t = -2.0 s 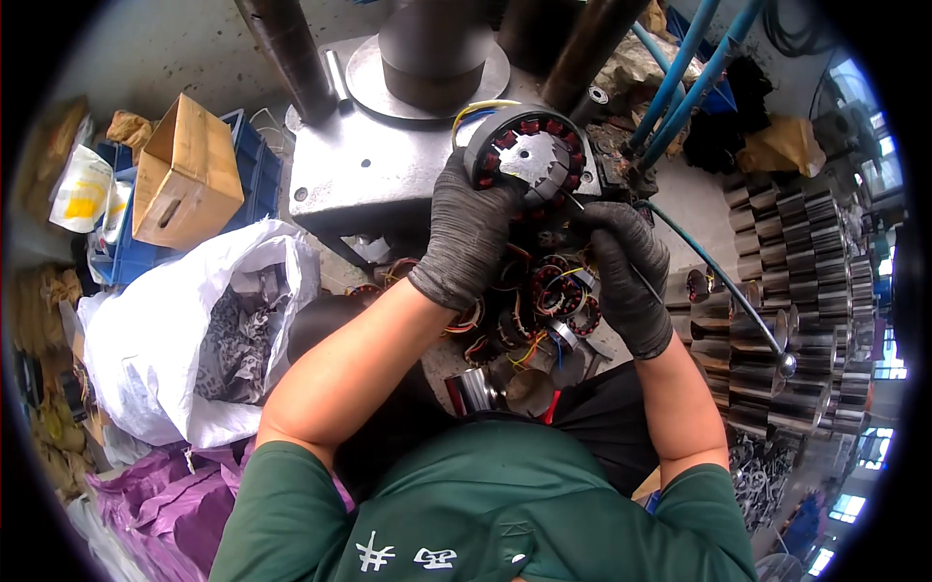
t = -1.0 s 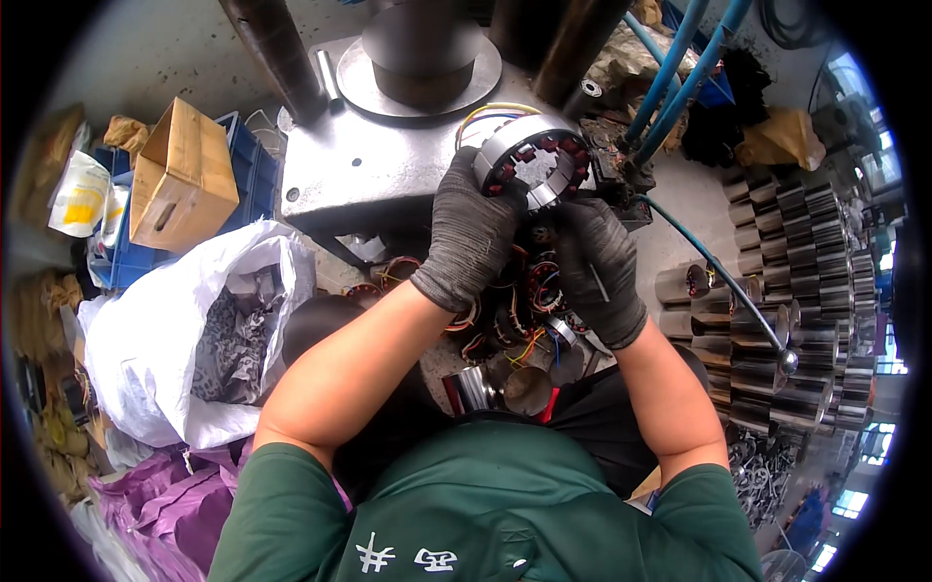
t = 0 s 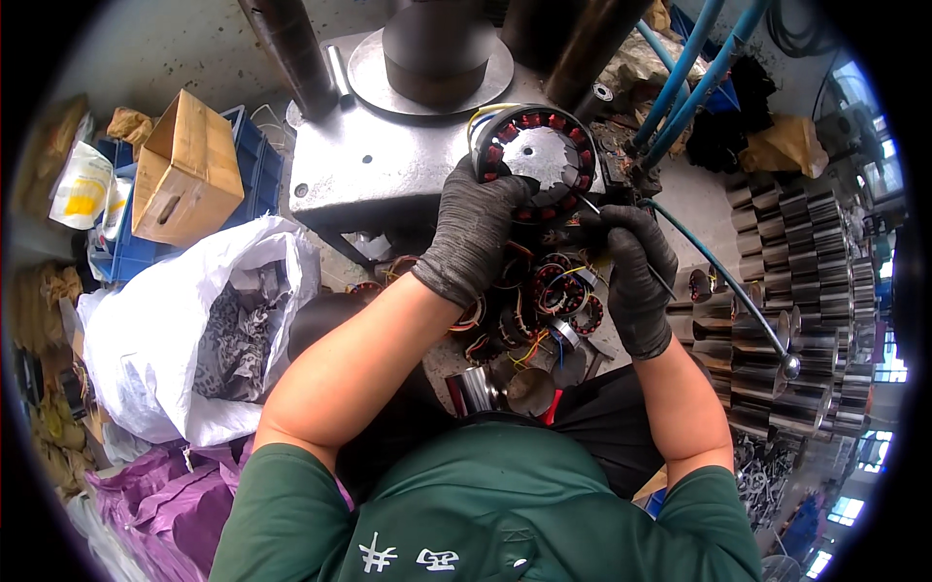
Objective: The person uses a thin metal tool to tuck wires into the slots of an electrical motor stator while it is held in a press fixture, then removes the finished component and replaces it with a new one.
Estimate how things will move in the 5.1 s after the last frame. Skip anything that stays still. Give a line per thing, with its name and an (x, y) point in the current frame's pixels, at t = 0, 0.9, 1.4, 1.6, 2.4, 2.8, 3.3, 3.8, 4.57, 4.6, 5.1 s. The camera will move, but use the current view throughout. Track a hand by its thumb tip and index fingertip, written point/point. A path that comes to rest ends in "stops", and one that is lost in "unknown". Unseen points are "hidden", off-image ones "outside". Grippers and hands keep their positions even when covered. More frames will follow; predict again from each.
thin metal pick tool: (629, 247) (627, 246) (634, 252) (640, 250) (638, 249) (639, 246) (624, 251) (592, 258) (632, 246) (632, 250) (619, 248)
right hand: (618, 230)/(603, 216) (618, 237)/(606, 222) (621, 238)/(608, 224) (625, 235)/(611, 218) (630, 237)/(615, 221) (631, 235)/(617, 219) (612, 235)/(598, 228) (582, 234)/(572, 227) (620, 233)/(606, 227) (618, 234)/(605, 229) (603, 231)/(591, 224)

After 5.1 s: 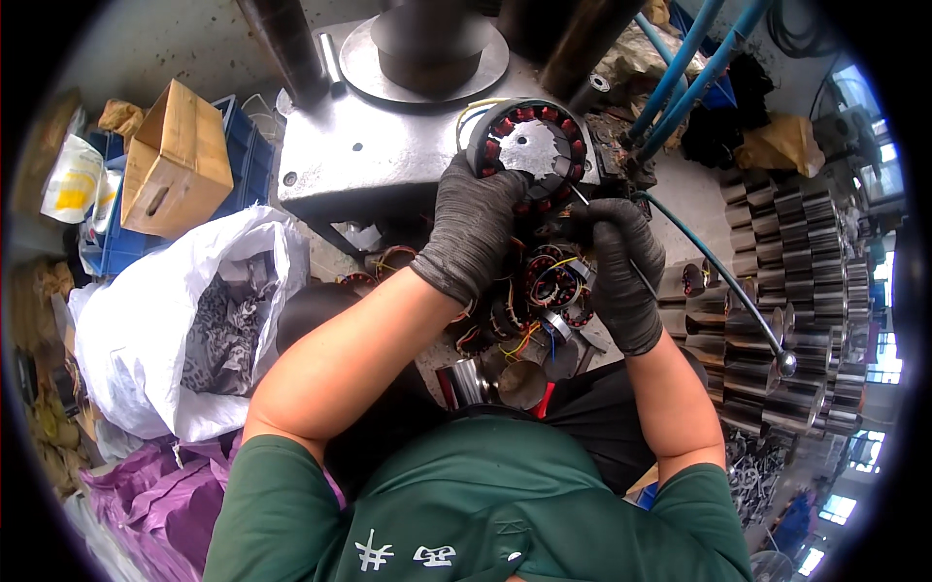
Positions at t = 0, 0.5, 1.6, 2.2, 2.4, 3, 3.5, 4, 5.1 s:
ring-shaped motor stator with red windings and colored leads: (527, 154) (533, 157) (541, 166) (522, 158) (545, 174) (599, 200) (597, 217) (581, 229) (574, 228)
thin metal pick tool: (615, 240) (626, 247) (628, 262) (668, 212) (673, 226) hidden hidden hidden hidden
left hand: (523, 179)/(519, 160) (529, 178)/(527, 161) (527, 196)/(531, 160) (522, 191)/(537, 179) (533, 189)/(540, 179) (575, 213)/(569, 208) (563, 185)/(584, 152) (570, 222)/(589, 204) (568, 209)/(550, 149)
right hand: (598, 222)/(585, 215) (611, 230)/(597, 220) (615, 245)/(600, 233) (653, 238)/(657, 193) (630, 220)/(646, 165) (665, 203)/(584, 176) (665, 193)/(587, 171) (652, 196)/(573, 193) (638, 199)/(560, 188)

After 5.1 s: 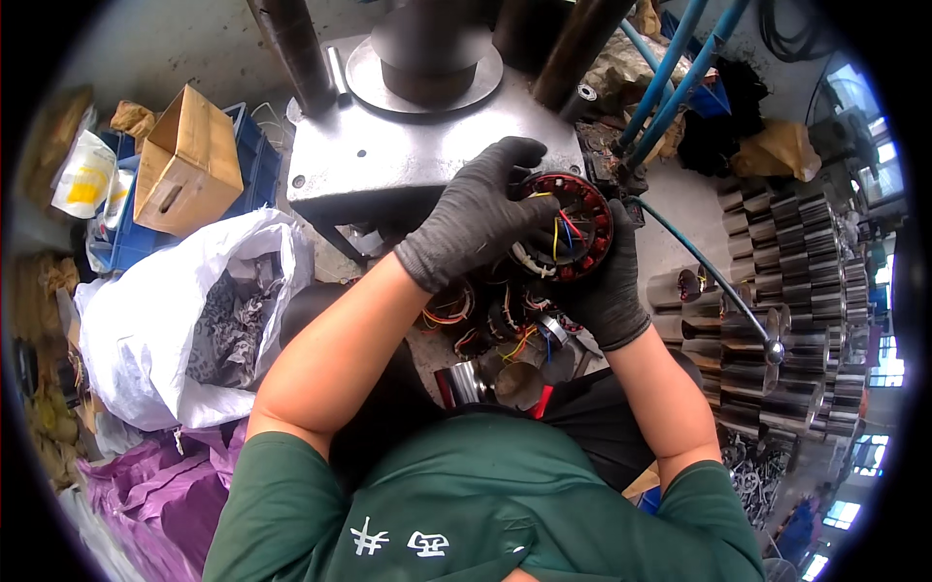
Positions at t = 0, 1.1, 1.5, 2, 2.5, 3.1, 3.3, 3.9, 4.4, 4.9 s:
ring-shaped motor stator with red windings and colored leads: (561, 227) (562, 202) (502, 195) (502, 200) (508, 204) (507, 207) (513, 212) (508, 218) stops
thin metal pick tool: hidden hidden (636, 221) (607, 242) (581, 245) (608, 239) (608, 243) (624, 239) stops
left hand: (554, 208)/(538, 155) (547, 207)/(529, 153) (487, 190)/(484, 148) (496, 186)/(484, 154) (485, 200)/(501, 173) (493, 206)/(493, 159) (508, 209)/(503, 164) (515, 205)/(504, 171) (496, 210)/(505, 173) (494, 209)/(508, 167)
right hand: (621, 199)/(548, 191) (633, 193)/(549, 177) (638, 208)/(616, 188) (587, 234)/(579, 218) (570, 235)/(566, 218) (589, 234)/(582, 225) (586, 238)/(579, 228) (609, 237)/(596, 233) (611, 235)/(592, 231) (608, 230)/(592, 224)

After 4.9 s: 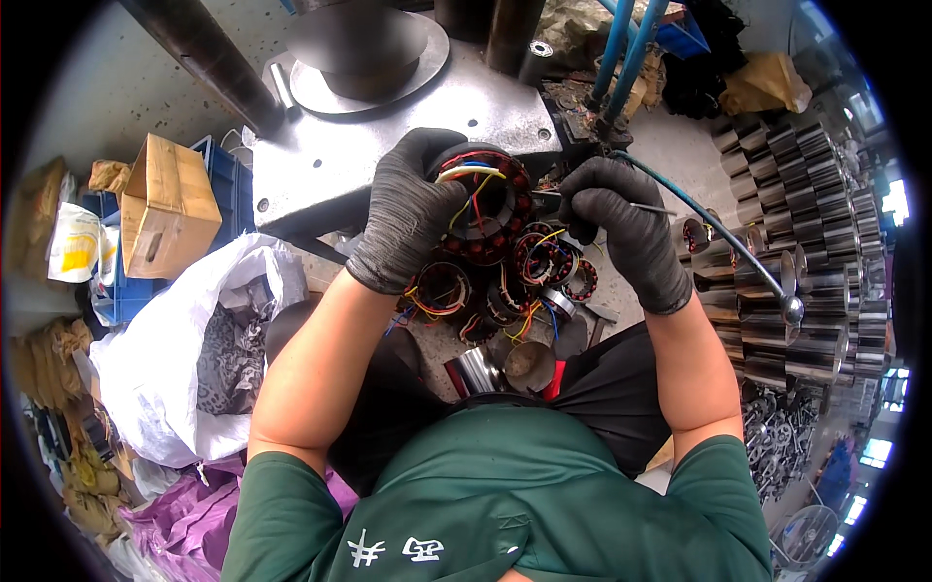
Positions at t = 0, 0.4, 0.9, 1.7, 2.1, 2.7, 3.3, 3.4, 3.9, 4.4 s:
ring-shaped motor stator with red windings and colored leads: (478, 202) (478, 200) (467, 188) (489, 193) (463, 182) (465, 180) (469, 184) stops
thin metal pick tool: (601, 201) (591, 191) (599, 218) (551, 220) (610, 211) (590, 221) (570, 209) (577, 213) (570, 239) (581, 226)
left hand: (455, 194)/(465, 145) (456, 189)/(464, 145) (442, 185)/(447, 139) (470, 195)/(466, 143) (440, 185)/(440, 137) (439, 181)/(439, 129) (440, 178)/(450, 134) (450, 180)/(449, 137) (446, 189)/(445, 140) (457, 182)/(455, 139)
right hand: (583, 195)/(565, 192) (602, 181)/(577, 181) (584, 219)/(570, 208) (537, 209)/(535, 198) (597, 213)/(577, 203) (570, 225)/(553, 225) (567, 200)/(548, 206) (562, 215)/(545, 219) (550, 243)/(540, 234) (562, 230)/(547, 232)

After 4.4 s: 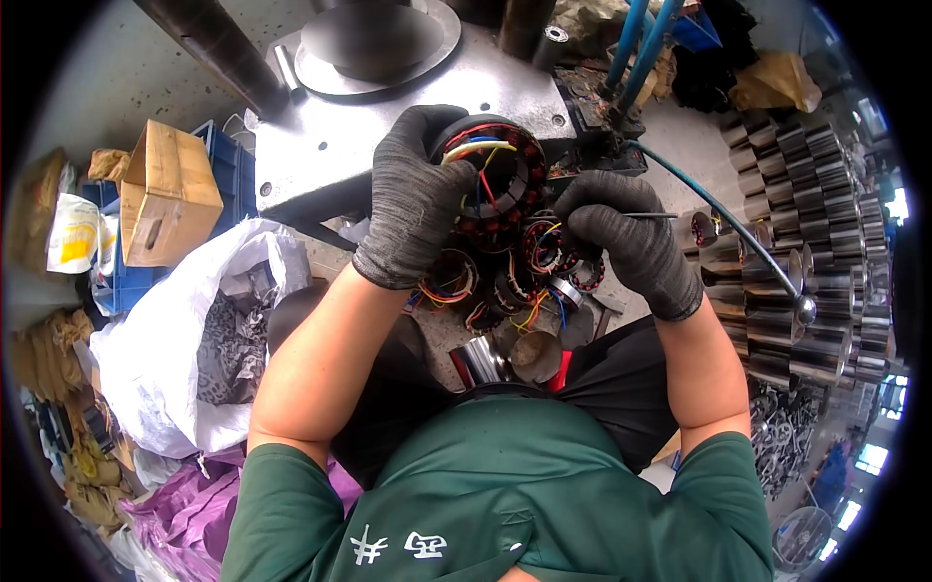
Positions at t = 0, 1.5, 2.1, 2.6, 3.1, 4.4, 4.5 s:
ring-shaped motor stator with red windings and colored leads: (488, 175) (533, 161) (545, 160) (554, 150) (475, 122) (463, 134) (459, 133)
thin metal pick tool: (599, 215) (604, 171) (622, 171) (638, 169) (647, 142) (602, 168) (598, 162)
left hand: (470, 166)/(468, 122) (538, 226)/(517, 97) (513, 202)/(544, 156) (519, 198)/(486, 93) (395, 114)/(471, 104) (384, 110)/(463, 106) (378, 113)/(455, 107)
right hand: (580, 219)/(563, 220) (561, 190)/(563, 149) (582, 192)/(577, 144) (593, 194)/(593, 135) (664, 146)/(629, 116) (588, 156)/(564, 148) (588, 152)/(565, 142)

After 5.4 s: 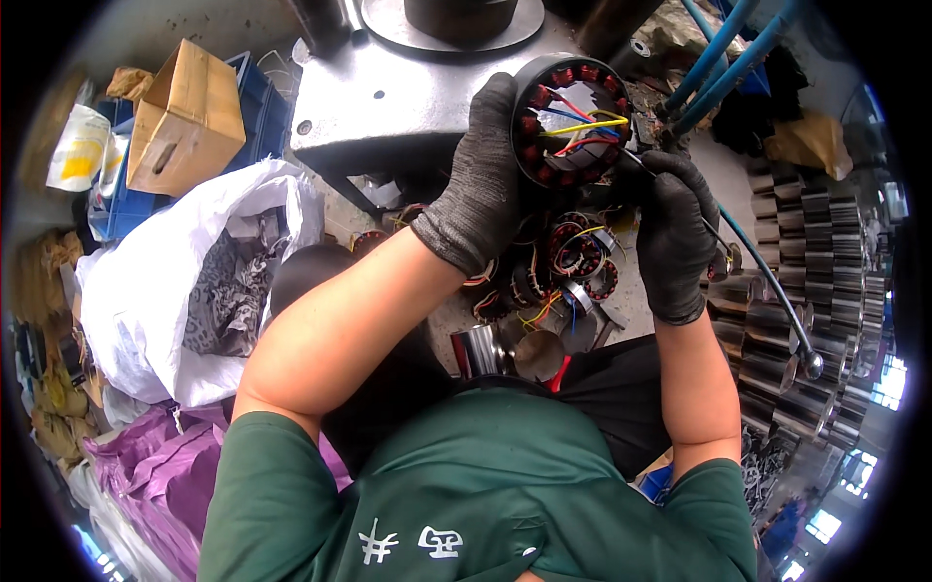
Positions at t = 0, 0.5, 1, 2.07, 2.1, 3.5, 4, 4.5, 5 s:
ring-shaped motor stator with red windings and colored leads: (571, 122) (561, 105) (543, 52) outside outside outside hidden hidden hidden
thin metal pick tool: (677, 191) (697, 186) hidden hidden hidden hidden hidden hidden hidden
purple plastic sack: (200, 444) (200, 444) (200, 444) (200, 444) (200, 444) (280, 457) (302, 448) stops
left hand: (490, 60)/(577, 94) (495, 62)/(567, 90) (527, 106)/(497, 73) outside outside (322, 387)/(317, 378) (313, 461)/(306, 450) (279, 397)/(267, 378) (296, 384)/(278, 363)
right hand: (667, 179)/(647, 158) (694, 178)/(681, 154) (594, 109)/(593, 89) (587, 139)/(600, 128) (587, 139)/(599, 128) (654, 294)/(633, 273) (645, 291)/(636, 263) (654, 279)/(646, 257) (654, 294)/(647, 269)

